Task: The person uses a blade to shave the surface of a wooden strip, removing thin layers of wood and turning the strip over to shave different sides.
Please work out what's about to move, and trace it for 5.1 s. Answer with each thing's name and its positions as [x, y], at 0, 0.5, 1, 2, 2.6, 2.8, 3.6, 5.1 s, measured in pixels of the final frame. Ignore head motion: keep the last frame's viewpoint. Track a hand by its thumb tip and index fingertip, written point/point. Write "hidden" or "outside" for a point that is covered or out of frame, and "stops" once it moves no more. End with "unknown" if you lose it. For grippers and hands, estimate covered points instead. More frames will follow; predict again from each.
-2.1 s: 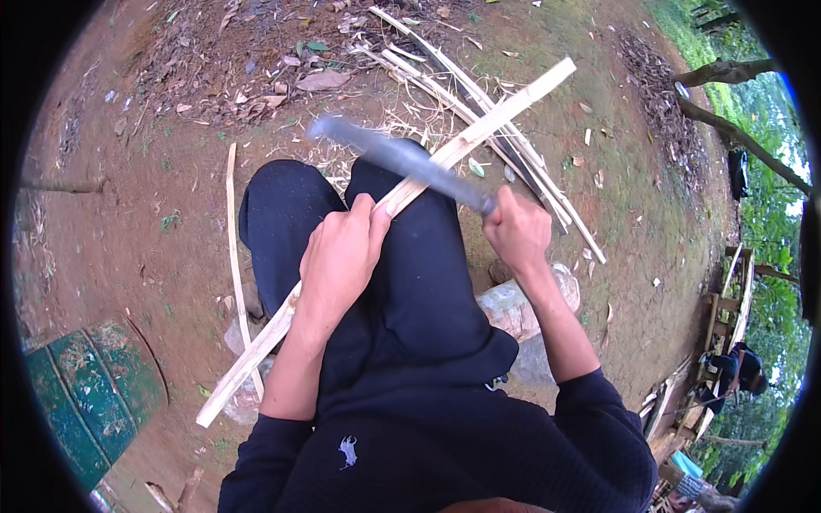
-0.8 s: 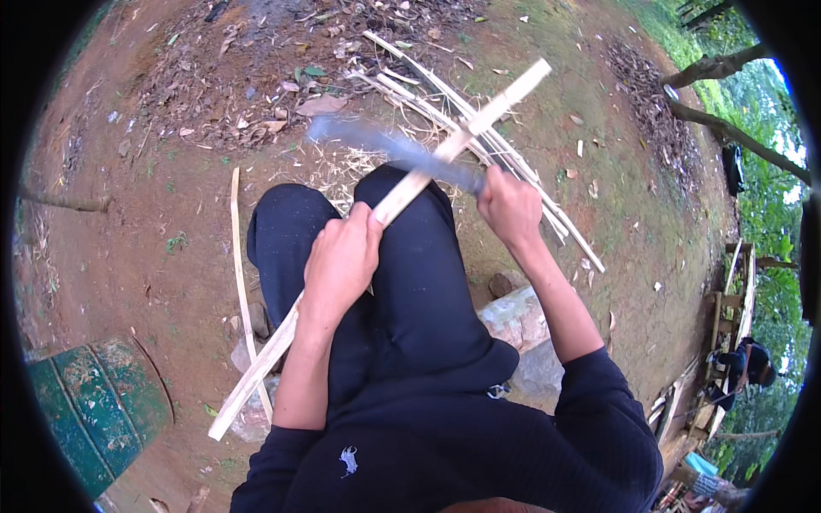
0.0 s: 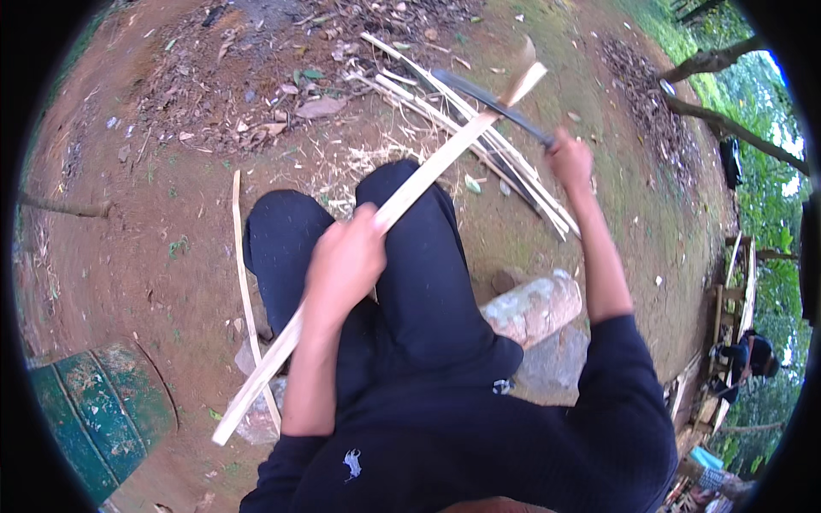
pale wooden strip: [387, 214] [379, 206] [384, 201] [376, 233] [397, 224] [400, 226] [393, 225] [413, 228]
machete: [500, 109] [457, 83] [426, 183] [444, 168] [478, 121] [547, 113] [558, 151] [516, 171]
left hand: [379, 221]/[368, 230] [368, 208]/[362, 218] [375, 207]/[361, 227] [361, 235]/[353, 252] [379, 232]/[369, 253] [386, 229]/[373, 250] [370, 226]/[359, 253] [474, 204]/[457, 189]
right hand: [531, 157]/[535, 158] [510, 137]/[516, 141] [510, 206]/[517, 202] [525, 187]/[530, 181] [539, 163]/[546, 166] [592, 156]/[596, 158] [565, 207]/[571, 216] [522, 231]/[536, 250]

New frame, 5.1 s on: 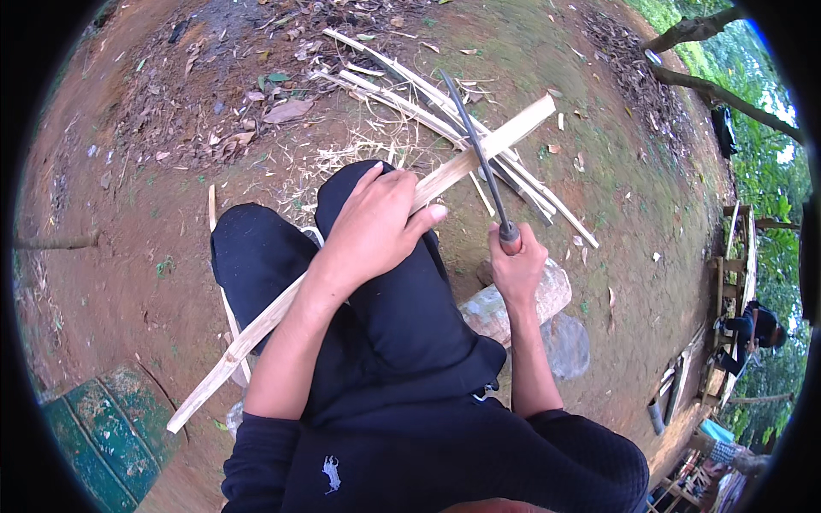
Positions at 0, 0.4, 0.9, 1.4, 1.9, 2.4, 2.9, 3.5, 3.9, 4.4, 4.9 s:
pale wooden strip: [366, 237] [367, 238] [362, 249] [354, 248] [354, 250] [350, 249] [355, 250] [356, 249] [365, 242] [374, 238] [384, 229]
machete: [482, 160] [427, 146] [440, 164] [470, 164] [408, 161] [560, 125] [408, 151] [418, 157] [423, 155] [450, 162] [460, 138]
left hand: [429, 206]/[411, 189] [431, 196]/[415, 204] [439, 206]/[418, 211] [432, 194]/[417, 199] [435, 200]/[420, 205] [429, 197]/[413, 204] [435, 203]/[418, 205] [433, 203]/[414, 209] [442, 199]/[420, 206] [434, 206]/[416, 213] [437, 197]/[419, 204]
right hand: [494, 225]/[511, 245] [465, 211]/[495, 216] [480, 206]/[520, 211] [508, 197]/[544, 199] [458, 206]/[498, 213] [561, 183]/[559, 213] [454, 206]/[494, 216] [472, 204]/[507, 220] [466, 207]/[506, 218] [482, 215]/[515, 230] [485, 197]/[518, 221]

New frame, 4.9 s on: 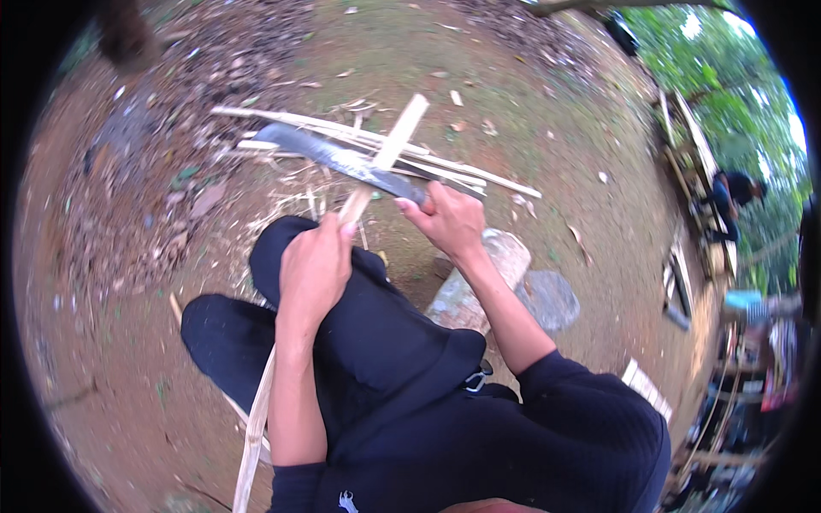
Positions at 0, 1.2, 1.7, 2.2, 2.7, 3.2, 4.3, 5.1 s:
pale wooden strip: [314, 276] [305, 304] [311, 309] [316, 312] [312, 328] [272, 362] [259, 368] [332, 276]
machete: [349, 164] [437, 100] [472, 129] [324, 210] [426, 121] [459, 135] [273, 249] [302, 224]
left hand: [346, 227]/[336, 240] [348, 247]/[336, 253] [346, 246]/[343, 251] [356, 248]/[349, 244] [366, 258]/[354, 246] [231, 355]/[221, 335] [240, 383]/[237, 372] [277, 379]/[269, 400]
right hand: [394, 206]/[435, 213] [459, 143]/[480, 171] [487, 180]/[478, 210] [381, 250]/[416, 243] [456, 168]/[473, 194] [477, 189]/[446, 215] [347, 295]/[360, 305] [376, 271]/[403, 272]

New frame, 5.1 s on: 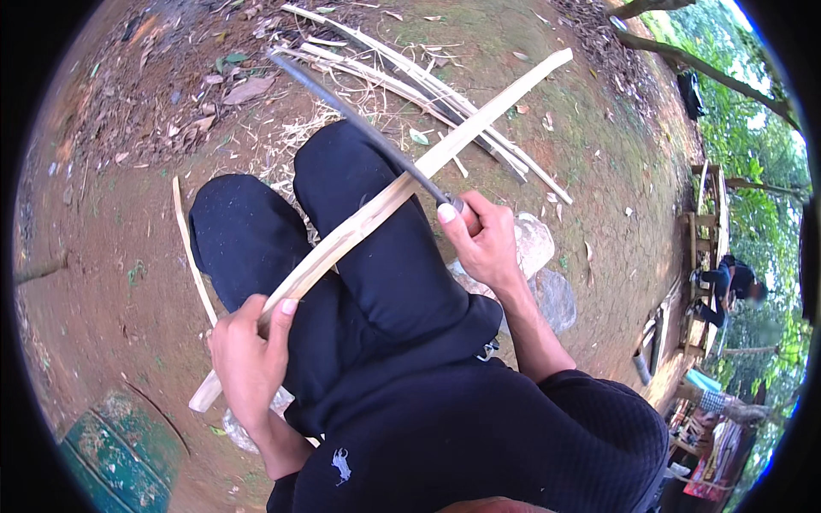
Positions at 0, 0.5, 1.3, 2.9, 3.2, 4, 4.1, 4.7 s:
pale wooden strip: [391, 199] [383, 231] [375, 234] [382, 224] [392, 217] stops
machete: [375, 135] [338, 195] [462, 129] [487, 138] [414, 169] [415, 168] [427, 165] [409, 179]
left hand: [291, 294]/[269, 317] [372, 250]/[347, 263] [368, 254]/[344, 264] [356, 257]/[332, 271] stops
right hand: [438, 211]/[459, 222] [412, 246]/[435, 228] [485, 180]/[501, 203] [498, 181]/[508, 208] [450, 220]/[475, 229] [464, 208]/[488, 222] [468, 206]/[493, 214] [461, 211]/[486, 215]

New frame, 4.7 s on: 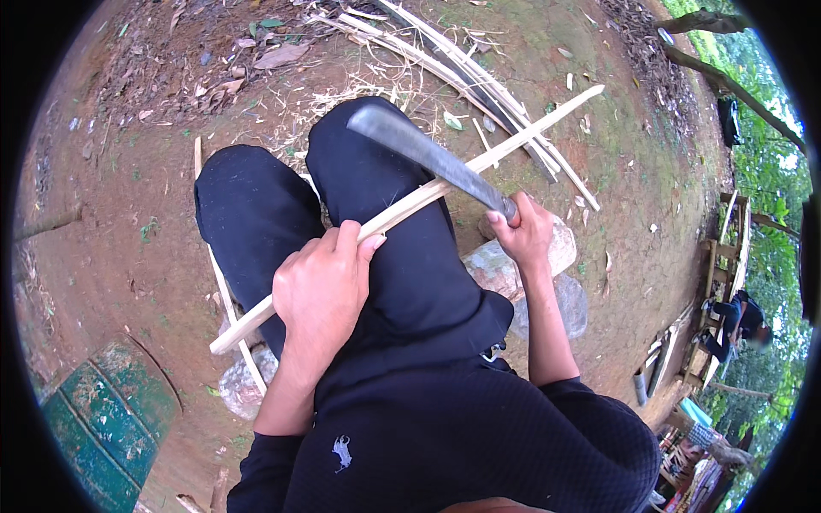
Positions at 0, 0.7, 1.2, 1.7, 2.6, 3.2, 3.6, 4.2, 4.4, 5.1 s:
pale wooden strip: [417, 200] [407, 202] [413, 203] [401, 161] [398, 148] [395, 158] [394, 161] [380, 177] [393, 166] [412, 159]
machete: [440, 162] [548, 112] [447, 149] [492, 132] [357, 162] [400, 119] [493, 72] [396, 127] [373, 146] [357, 166]
left hand: [375, 239]/[346, 248] [373, 243]/[346, 253] [379, 245]/[351, 249] [329, 246]/[323, 228] [350, 213]/[332, 219] [367, 205]/[343, 217] [360, 208]/[337, 219] [335, 220]/[319, 227] [335, 213]/[324, 237] [339, 215]/[333, 231]
right hand: [490, 201]/[515, 209] [553, 164]/[559, 191] [490, 204]/[515, 214] [521, 199]/[545, 205] [420, 201]/[472, 200] [452, 172]/[497, 183] [508, 132]/[532, 159] [453, 183]/[486, 199] [433, 202]/[469, 204] [428, 195]/[482, 200]

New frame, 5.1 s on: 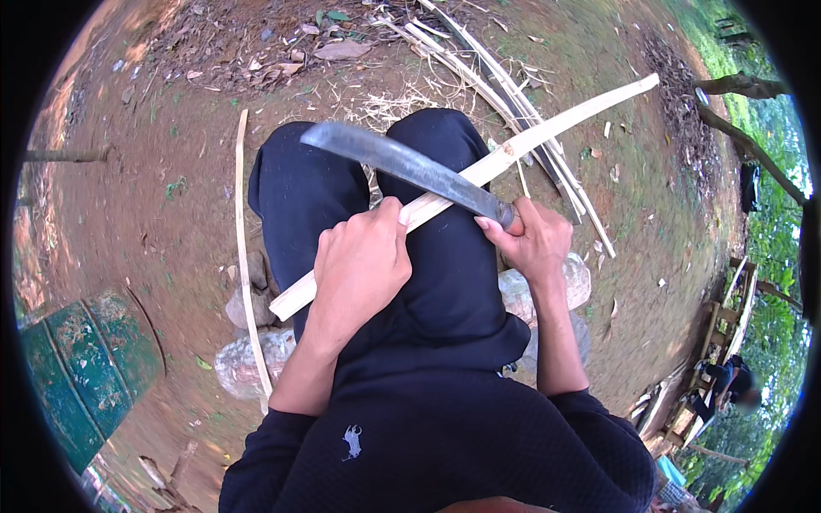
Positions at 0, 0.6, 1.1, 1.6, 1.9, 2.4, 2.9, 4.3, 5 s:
machete: [417, 171] [469, 132] [481, 150] [457, 155] [445, 161] [476, 138] [441, 155] [467, 141] [448, 159]
left hand: [401, 212]/[389, 226] [410, 214]/[402, 224] [400, 216]/[393, 224] [409, 211]/[400, 221] [408, 212]/[398, 224] [416, 210]/[406, 220] [414, 213]/[405, 221] [415, 212]/[406, 220] [420, 209]/[410, 217]
right hand: [479, 211]/[524, 225] [505, 187]/[542, 206] [523, 201]/[551, 223] [503, 201]/[543, 219] [501, 204]/[540, 221] [508, 192]/[545, 213] [488, 210]/[527, 224] [515, 191]/[543, 215] [495, 211]/[532, 226]

